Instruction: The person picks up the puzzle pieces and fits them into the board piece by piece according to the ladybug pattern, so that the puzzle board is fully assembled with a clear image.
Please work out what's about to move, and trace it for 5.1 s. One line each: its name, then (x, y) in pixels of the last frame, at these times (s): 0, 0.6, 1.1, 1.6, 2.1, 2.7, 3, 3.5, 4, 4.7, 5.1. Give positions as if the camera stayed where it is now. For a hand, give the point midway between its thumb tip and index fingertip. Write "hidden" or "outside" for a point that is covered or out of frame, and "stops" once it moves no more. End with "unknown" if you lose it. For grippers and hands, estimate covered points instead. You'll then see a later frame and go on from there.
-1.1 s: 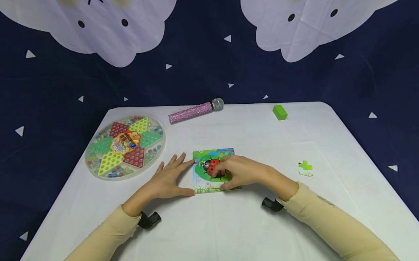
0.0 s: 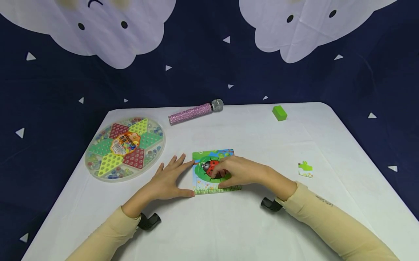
green and white puzzle piece: (306, 169) (306, 169) (306, 169) (306, 169) (306, 169) (307, 169) (306, 170) (306, 170) (301, 169) (276, 165) (255, 169)
right hand: (216, 185) (216, 183) (234, 171) (275, 161) (299, 167) (305, 171) (305, 172) (305, 173) (301, 172) (277, 168) (257, 171)

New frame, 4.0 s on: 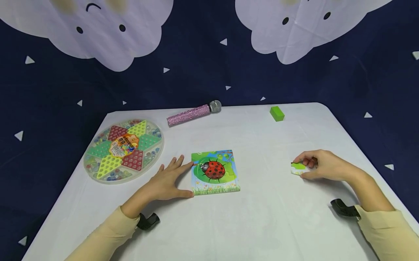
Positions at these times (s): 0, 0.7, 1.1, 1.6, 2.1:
green and white puzzle piece: (299, 168) (273, 165) (253, 169) (236, 177) (231, 180)
right hand: (298, 172) (275, 168) (255, 171) (239, 179) (233, 183)

